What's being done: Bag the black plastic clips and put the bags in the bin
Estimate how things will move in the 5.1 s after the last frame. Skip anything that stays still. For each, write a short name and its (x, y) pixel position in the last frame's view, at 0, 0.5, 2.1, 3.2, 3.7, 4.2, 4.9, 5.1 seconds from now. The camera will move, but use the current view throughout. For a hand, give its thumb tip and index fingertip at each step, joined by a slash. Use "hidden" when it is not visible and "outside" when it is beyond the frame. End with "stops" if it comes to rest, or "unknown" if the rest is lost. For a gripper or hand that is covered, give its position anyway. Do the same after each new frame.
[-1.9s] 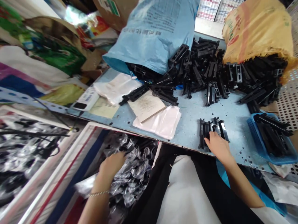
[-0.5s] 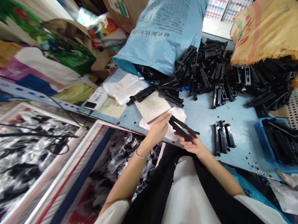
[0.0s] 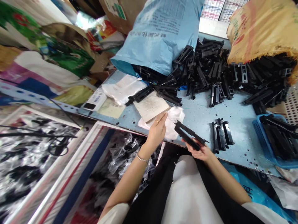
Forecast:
pair of black plastic clips: (190, 136) (212, 138) hidden hidden hidden hidden hidden hidden
pair of black plastic clips: (218, 135) (218, 135) (215, 137) (188, 118) (185, 118) (183, 120) (192, 132) (187, 129)
small clear plastic bag: (173, 121) (190, 132) hidden hidden hidden hidden hidden hidden
left hand: (162, 123)/(168, 112) (177, 131)/(184, 130) (135, 143)/(131, 149) (170, 123)/(169, 124) (172, 125)/(171, 125) (175, 127)/(170, 128) (167, 127)/(172, 118) (171, 133)/(178, 121)
right hand: (191, 139)/(185, 141) (213, 143)/(204, 142) (218, 145)/(220, 142) (186, 125)/(184, 125) (185, 126)/(184, 125) (183, 128)/(182, 128) (191, 136)/(186, 140) (185, 133)/(181, 137)

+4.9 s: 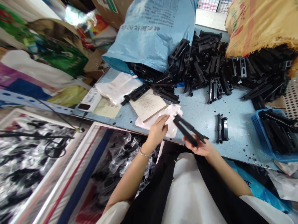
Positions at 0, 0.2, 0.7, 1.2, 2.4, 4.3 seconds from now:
pair of black plastic clips: (189, 130) (184, 128) (157, 145) hidden hidden hidden
pair of black plastic clips: (223, 128) (223, 128) (223, 128) hidden (179, 105) hidden
small clear plastic bag: (172, 120) (172, 121) (155, 138) hidden hidden hidden
left hand: (165, 125)/(170, 116) (169, 131)/(175, 119) (156, 149)/(160, 141) (149, 135)/(150, 135) (160, 119)/(165, 119) (155, 146)/(158, 145)
right hand: (189, 134)/(184, 138) (183, 131)/(179, 135) (193, 135)/(190, 129) unknown

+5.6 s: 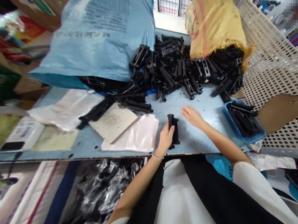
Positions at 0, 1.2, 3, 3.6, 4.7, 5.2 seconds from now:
black plastic clip: (171, 128) (173, 137) hidden hidden hidden hidden
black plastic clip: (189, 88) (167, 122) hidden hidden hidden hidden
black plastic clip: (196, 85) (196, 85) (196, 85) (174, 119) hidden hidden
black plastic clip: hidden hidden hidden hidden (174, 134) (165, 133)
left hand: (173, 126)/(173, 121) (171, 118)/(172, 121) (163, 122)/(159, 119) (176, 115)/(175, 113) (182, 126)/(182, 133) (166, 127)/(163, 121)
right hand: (180, 112)/(180, 116) (173, 130)/(174, 125) (182, 107)/(182, 108) (181, 124)/(181, 130) (174, 156)/(177, 149) (194, 88)/(197, 83)

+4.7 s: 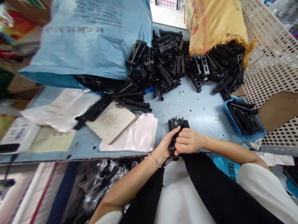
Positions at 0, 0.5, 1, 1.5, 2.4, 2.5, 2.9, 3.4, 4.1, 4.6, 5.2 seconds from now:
black plastic clip: (173, 134) (165, 132) hidden hidden hidden hidden hidden hidden hidden hidden hidden
black plastic clip: (195, 82) (192, 78) (174, 115) hidden hidden hidden hidden hidden hidden hidden hidden
black plastic clip: hidden hidden hidden hidden (182, 118) (217, 108) (260, 123) (261, 119) stops
black plastic clip: hidden hidden (204, 79) (204, 79) (204, 79) (204, 79) (204, 79) (201, 81) (178, 122) (170, 123) (169, 132)
left hand: (182, 126)/(182, 133) (166, 127)/(162, 121) (177, 117)/(176, 114) (180, 125)/(178, 127) (181, 124)/(176, 114) (182, 126)/(176, 114) (178, 125)/(175, 118) (177, 118)/(175, 113) (178, 119)/(176, 115) (170, 115)/(169, 114) (169, 126)/(164, 118)
right hand: (174, 156)/(177, 149) (194, 86)/(197, 80) (180, 138)/(178, 124) (182, 120)/(181, 121) (187, 132)/(187, 118) (214, 122)/(219, 110) (259, 125)/(263, 121) (201, 81)/(198, 83) (181, 121)/(184, 118) (171, 147)/(176, 142) (190, 81)/(194, 80)

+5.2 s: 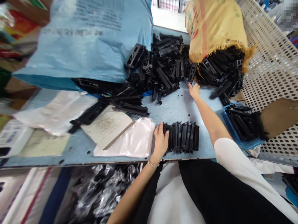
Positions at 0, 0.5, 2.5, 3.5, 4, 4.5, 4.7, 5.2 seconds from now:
pair of black plastic clips: hidden hidden hidden (146, 117) (144, 115) (148, 121) (146, 147) (135, 138)
small clear plastic bag: hidden hidden (138, 137) (136, 141) (134, 142) (132, 139) (136, 136) (130, 138)

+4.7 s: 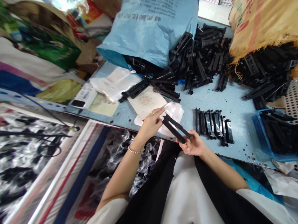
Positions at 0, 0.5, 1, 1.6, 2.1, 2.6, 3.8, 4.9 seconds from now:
pair of black plastic clips: (177, 128) (173, 117) hidden hidden hidden hidden hidden hidden
pair of black plastic clips: (200, 121) (200, 121) (201, 122) (192, 119) (185, 103) (183, 105) hidden hidden
pair of black plastic clips: (209, 124) (209, 124) (209, 124) (209, 124) (209, 124) (209, 124) (194, 124) (184, 106)
left hand: (159, 120)/(165, 110) (173, 143)/(183, 134) (130, 156)/(125, 162) (169, 117)/(168, 120) (169, 119)/(169, 121) (158, 118)/(165, 116) (130, 152)/(126, 155) (163, 119)/(166, 118)

